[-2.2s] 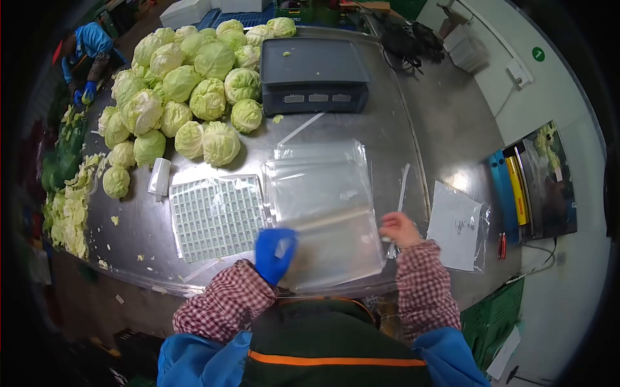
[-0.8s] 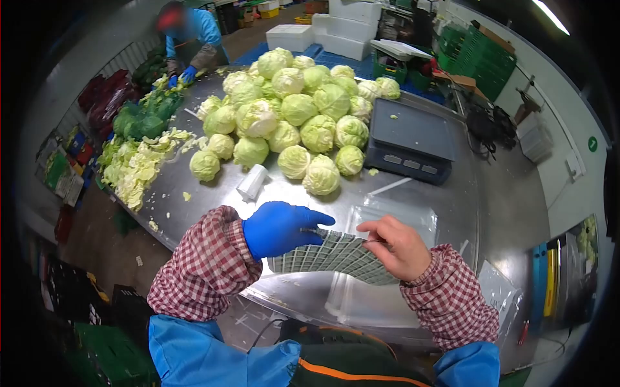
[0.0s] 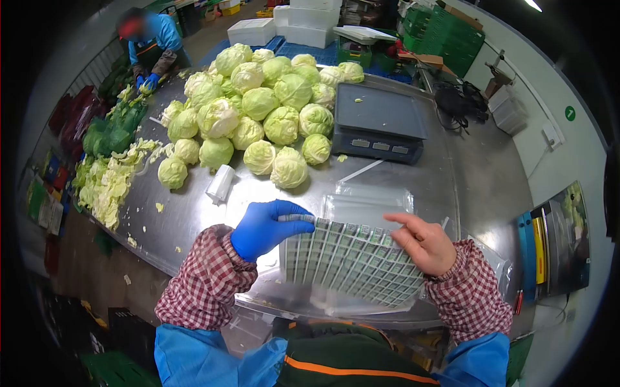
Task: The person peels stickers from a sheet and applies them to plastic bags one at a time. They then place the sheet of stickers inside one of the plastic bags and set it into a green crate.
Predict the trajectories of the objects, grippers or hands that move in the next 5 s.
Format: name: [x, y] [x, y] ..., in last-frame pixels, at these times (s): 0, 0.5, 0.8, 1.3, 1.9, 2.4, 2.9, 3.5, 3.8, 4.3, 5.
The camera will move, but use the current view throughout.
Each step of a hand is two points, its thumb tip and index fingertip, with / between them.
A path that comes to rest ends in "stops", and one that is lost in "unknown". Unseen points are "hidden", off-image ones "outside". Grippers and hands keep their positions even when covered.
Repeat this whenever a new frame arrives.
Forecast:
sheet of green stickers: [351, 259] [342, 281] [330, 284] [268, 250] stops
stack of clear plastic bags: [370, 203] [370, 203] [370, 203] [370, 203] [386, 245] [382, 245] [376, 247] [375, 249] [372, 242] [317, 242] [317, 242]
left hand: [307, 227]/[305, 216] [321, 237]/[318, 228] [315, 233]/[311, 224] [311, 255]/[313, 245] [364, 292]/[369, 284] [360, 293]/[363, 284] [355, 291]/[353, 288] [352, 294]/[355, 286] [346, 233]/[351, 240] [232, 218]/[223, 204] [217, 224]/[224, 216]
right hand: [396, 243]/[391, 225] [346, 251]/[361, 226] [340, 239]/[351, 235] [408, 273]/[407, 277] [406, 274]/[409, 272] [414, 267]/[416, 261] [417, 271]/[424, 264] [404, 278]/[405, 270] [436, 276]/[442, 271] [306, 244]/[303, 227] [290, 219]/[289, 206]

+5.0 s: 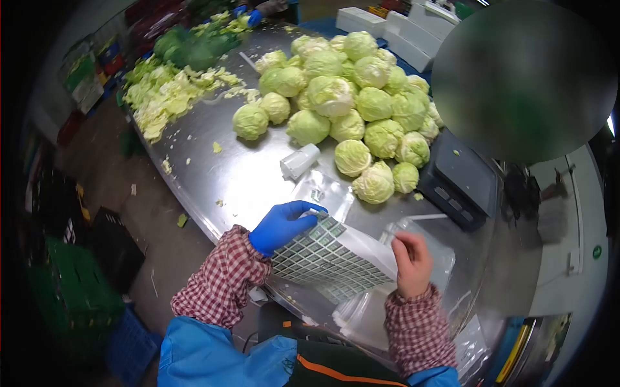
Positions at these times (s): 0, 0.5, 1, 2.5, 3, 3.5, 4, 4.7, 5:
sheet of green stickers: [331, 256] [334, 272] [314, 256] [288, 226] [288, 226] [344, 284] [380, 322] [381, 309] [392, 305]
stack of clear plastic bags: [397, 290] [397, 290] [397, 290] [459, 310] [440, 274] stops
left hand: [313, 219]/[321, 212] [355, 243]/[357, 237] [343, 227]/[344, 209] [412, 294]/[411, 287] [388, 225]/[389, 212] [367, 283]/[383, 269] [396, 300]/[413, 285] [384, 297]/[400, 276] [383, 291]/[410, 269]
right hand: [390, 249]/[395, 237] [379, 260]/[387, 234] [455, 330]/[453, 330] [437, 330]/[444, 323] [437, 347]/[442, 344] [417, 299]/[432, 261] [452, 306]/[447, 307] [461, 308]/[464, 302] [468, 311]/[470, 310]

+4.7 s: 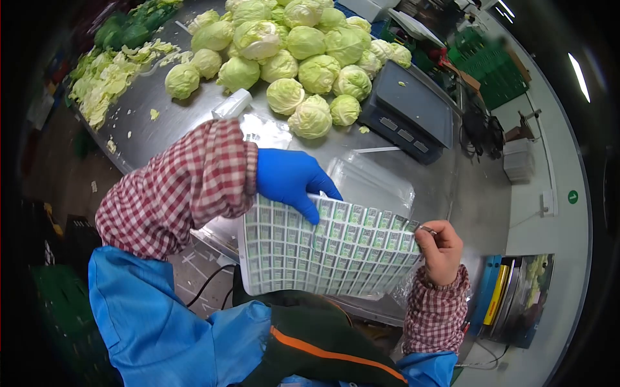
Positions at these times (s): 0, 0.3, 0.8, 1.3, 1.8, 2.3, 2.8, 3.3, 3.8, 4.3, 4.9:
sheet of green stickers: [327, 247] [339, 241] [354, 233] [360, 222] [348, 232] [346, 253] [348, 265] [332, 261] [283, 246] [269, 189] [269, 189]
stack of clear plastic bags: [370, 189] [370, 189] [370, 189] [370, 189] [370, 189] [370, 189] [370, 189] [370, 189] [370, 189] [391, 232] [417, 228]
left hand: [313, 224]/[334, 200] [310, 217]/[342, 190] [303, 165]/[318, 138] [323, 152]/[323, 138] [311, 162]/[336, 145] [323, 191]/[346, 146] [359, 240]/[367, 221] [353, 235]/[359, 215] [306, 211]/[309, 198] [335, 270]/[339, 262] [353, 231]/[352, 226]
right hand: [418, 235]/[421, 228] [429, 240]/[431, 238] [453, 248]/[452, 248] [440, 264]/[445, 262] [450, 261]/[452, 259] [442, 260]/[444, 258] [428, 246]/[426, 247] [374, 234]/[389, 221] [358, 225]/[365, 225] [391, 267]/[398, 272] [425, 269]/[426, 271]

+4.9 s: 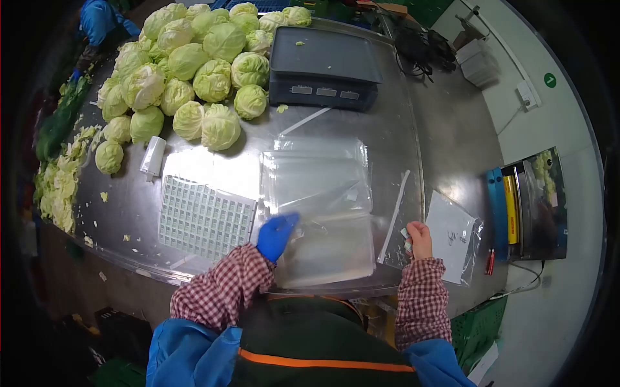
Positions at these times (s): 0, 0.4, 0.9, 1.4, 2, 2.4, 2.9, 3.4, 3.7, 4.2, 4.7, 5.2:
sheet of green stickers: [206, 218] [206, 218] [206, 218] [206, 218] [204, 232] [194, 250] [242, 266] [234, 266] [207, 221] stops
stack of clear plastic bags: [318, 213] [315, 214] [313, 216] [312, 213] [245, 198] [245, 198] [245, 198] [245, 198] [245, 198] [319, 214] stops
left hand: [297, 222]/[296, 218] [304, 242]/[304, 242] [302, 244]/[302, 247] [306, 250]/[302, 250] [176, 208]/[180, 191] [154, 238]/[159, 216] [203, 240]/[215, 209] [201, 226]/[215, 202] [219, 212]/[219, 204] [308, 246]/[310, 239] [283, 206]/[284, 199] [311, 219]/[311, 204]
right hand: [407, 226]/[411, 225] [393, 231]/[400, 224] [386, 229]/[391, 221] [382, 229]/[387, 217] [221, 224]/[213, 201] [210, 235]/[194, 204] [212, 246]/[229, 215] [217, 240]/[224, 231] [379, 227]/[377, 232] [384, 240]/[382, 243] [389, 232]/[393, 232] [405, 240]/[408, 240]

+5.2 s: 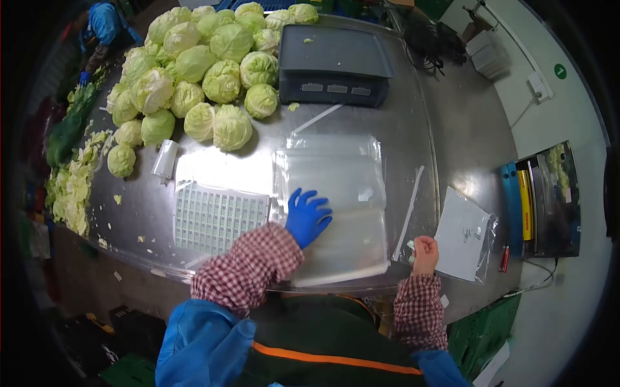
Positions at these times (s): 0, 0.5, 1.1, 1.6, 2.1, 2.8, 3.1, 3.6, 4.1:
stack of clear plastic bags: [332, 210] [335, 210] [329, 214] [331, 212] [331, 192] stops
left hand: [325, 217]/[325, 202] [322, 261]/[326, 252] [317, 262]/[320, 253] [316, 258]/[324, 242] [323, 250]/[332, 234] [301, 158]/[280, 140] [322, 155]/[320, 125] [318, 156]/[312, 136] [182, 185]/[177, 178]
right hand: [419, 237]/[423, 238] [415, 234]/[418, 234] [380, 235]/[384, 227] [365, 248]/[368, 243] [362, 256]/[366, 251] [361, 218]/[360, 211] [359, 213]/[357, 207] [357, 213]/[357, 206] [326, 221]/[324, 208]

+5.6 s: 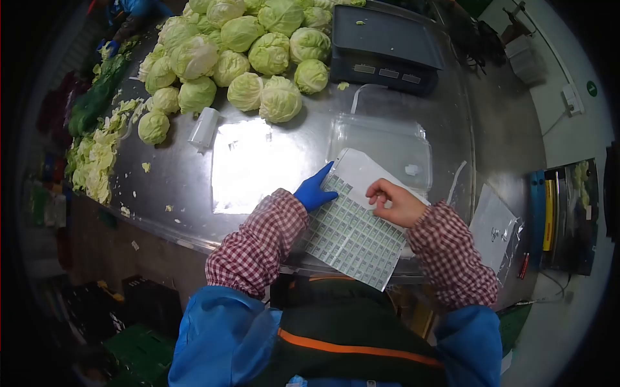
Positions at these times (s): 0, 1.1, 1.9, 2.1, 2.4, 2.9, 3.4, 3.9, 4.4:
sheet of green stickers: [360, 221] [349, 212] [356, 208] [359, 201] [380, 183] [440, 188] [467, 227] [471, 220] [458, 246]
left hand: [336, 196]/[331, 164] [333, 191]/[330, 162] [335, 191]/[330, 162] [331, 185]/[325, 156] [334, 162]/[330, 146] [399, 159]/[393, 139] [452, 188]/[449, 180] [453, 198]/[448, 184] [417, 227]/[436, 232]
right hand: [379, 213]/[372, 196] [355, 184]/[344, 181] [366, 189]/[356, 181] [400, 197]/[405, 181] [469, 232]/[494, 229] [471, 235]/[470, 237] [509, 247]/[509, 246] [488, 256]/[492, 252] [491, 257]/[494, 254]

